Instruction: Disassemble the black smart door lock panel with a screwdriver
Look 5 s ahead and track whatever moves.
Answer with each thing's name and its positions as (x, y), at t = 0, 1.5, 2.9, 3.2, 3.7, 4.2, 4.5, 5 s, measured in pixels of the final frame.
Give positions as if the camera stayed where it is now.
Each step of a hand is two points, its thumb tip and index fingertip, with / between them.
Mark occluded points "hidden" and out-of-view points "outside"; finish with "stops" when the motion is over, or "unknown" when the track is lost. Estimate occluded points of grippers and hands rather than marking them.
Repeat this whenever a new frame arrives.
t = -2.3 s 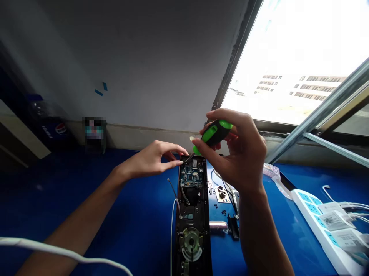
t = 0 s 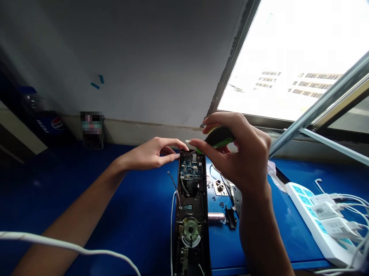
green and black screwdriver: (211, 141) (265, 149) (246, 137) (217, 139) (226, 144) (207, 148) (202, 150) (200, 161)
left hand: (182, 157)/(190, 149) (211, 171)/(208, 176) (185, 164)/(190, 158) (178, 168)/(185, 164) (179, 181)/(186, 177) (176, 179)/(185, 173) stops
right hand: (204, 141)/(204, 127) (258, 152)/(258, 129) (240, 141)/(256, 112) (213, 146)/(218, 120) (219, 146)/(228, 122) (203, 150)/(202, 133) (200, 152)/(194, 137) (196, 163)/(186, 155)

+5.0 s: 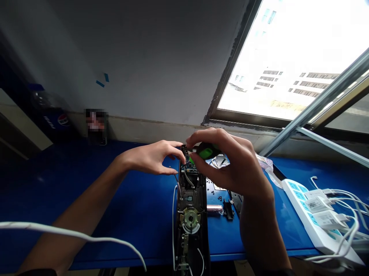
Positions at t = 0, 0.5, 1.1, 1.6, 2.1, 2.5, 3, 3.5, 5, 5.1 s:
green and black screwdriver: (201, 153) (202, 157) (206, 150) (205, 149) (206, 147) (207, 148) (202, 148) (207, 145) (240, 138) (253, 137)
left hand: (177, 173)/(185, 167) (177, 173)/(185, 167) (177, 175)/(188, 166) (178, 176)/(187, 166) (178, 176)/(188, 166) (178, 176)/(187, 166) (177, 175)/(187, 166) (178, 176)/(188, 166) (190, 165)/(187, 164) (191, 162)/(188, 164)
right hand: (196, 155)/(188, 148) (196, 159)/(187, 156) (202, 152)/(197, 142) (203, 154)/(194, 139) (198, 152)/(198, 140) (202, 149)/(199, 134) (204, 153)/(192, 135) (207, 147)/(201, 134) (230, 140)/(250, 117) (246, 137)/(270, 115)

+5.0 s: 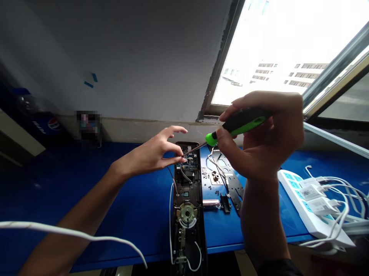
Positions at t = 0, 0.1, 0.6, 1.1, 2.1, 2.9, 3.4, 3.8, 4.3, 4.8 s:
green and black screwdriver: (226, 130) (239, 128) (242, 148) (240, 147) (230, 136) (211, 138) (211, 142) (218, 145) (229, 144) (232, 143)
black smart door lock panel: (187, 211) (187, 211) (187, 211) (187, 211) (187, 209) (176, 179) stops
left hand: (184, 161)/(181, 161) (185, 159)/(182, 161) (208, 168)/(208, 175) (212, 164)/(209, 167) (181, 165)/(180, 147) (170, 140)/(171, 132) (180, 142)/(182, 137) (204, 177)/(202, 182) (208, 174)/(206, 179) (210, 179)/(209, 177)
right hand: (218, 133)/(234, 109) (232, 129)/(252, 106) (238, 147)/(231, 135) (237, 147)/(230, 135) (226, 136)/(225, 118) (208, 138)/(205, 126) (210, 142)/(206, 132) (217, 145)/(211, 136) (226, 144)/(219, 133) (228, 142)/(223, 133)

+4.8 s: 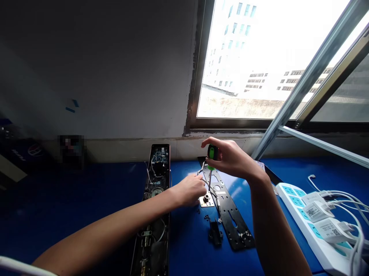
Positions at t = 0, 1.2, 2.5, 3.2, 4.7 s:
green and black screwdriver: (212, 161) (183, 204) (180, 210) stops
left hand: (199, 201)/(197, 198) (162, 202)/(169, 196) (153, 204)/(162, 200) (150, 194)/(151, 196) (149, 196)/(158, 192)
right hand: (209, 160)/(203, 150) (185, 203)/(180, 198) (176, 190)/(174, 191) (176, 189)/(189, 203) (178, 189)/(174, 187)

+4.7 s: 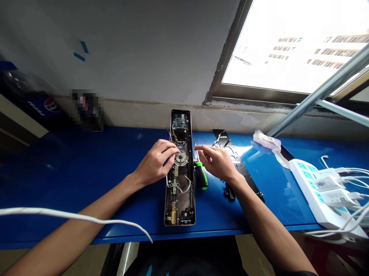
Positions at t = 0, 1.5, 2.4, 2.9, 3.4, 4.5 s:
green and black screwdriver: (200, 170) (205, 158) (214, 145) (215, 145) (215, 145) (225, 131)
black smart door lock panel: (181, 164) (180, 164) (180, 181) (190, 192) (192, 197) (192, 195)
left hand: (174, 156)/(181, 154) (172, 152)/(174, 132) (173, 150)/(169, 136) (179, 161)/(183, 145) (185, 166)/(187, 143) (202, 167)/(213, 147)
right hand: (200, 153)/(194, 152) (202, 156)/(210, 158) (210, 145)/(217, 144) (210, 145)/(216, 143) (211, 146)/(215, 143) (222, 133)/(223, 127)

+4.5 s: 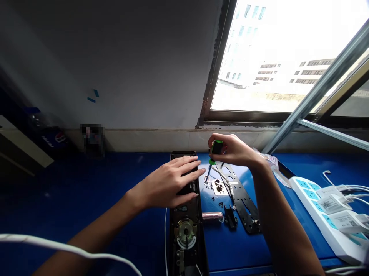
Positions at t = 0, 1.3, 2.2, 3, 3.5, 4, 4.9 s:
green and black screwdriver: (214, 156) (216, 151) (217, 137) (219, 138) (222, 138) (205, 122) (174, 130)
left hand: (195, 193)/(204, 171) (182, 174)/(192, 167) (182, 175)/(183, 175) (182, 177)/(187, 168) (182, 175)/(188, 166) (177, 164)/(181, 158) (175, 180)/(181, 159)
right hand: (213, 157)/(212, 151) (212, 148)/(209, 135) (214, 126)/(226, 117) (215, 126)/(228, 116) (215, 123)/(231, 118) (202, 126)/(225, 79) (176, 142)/(178, 100)

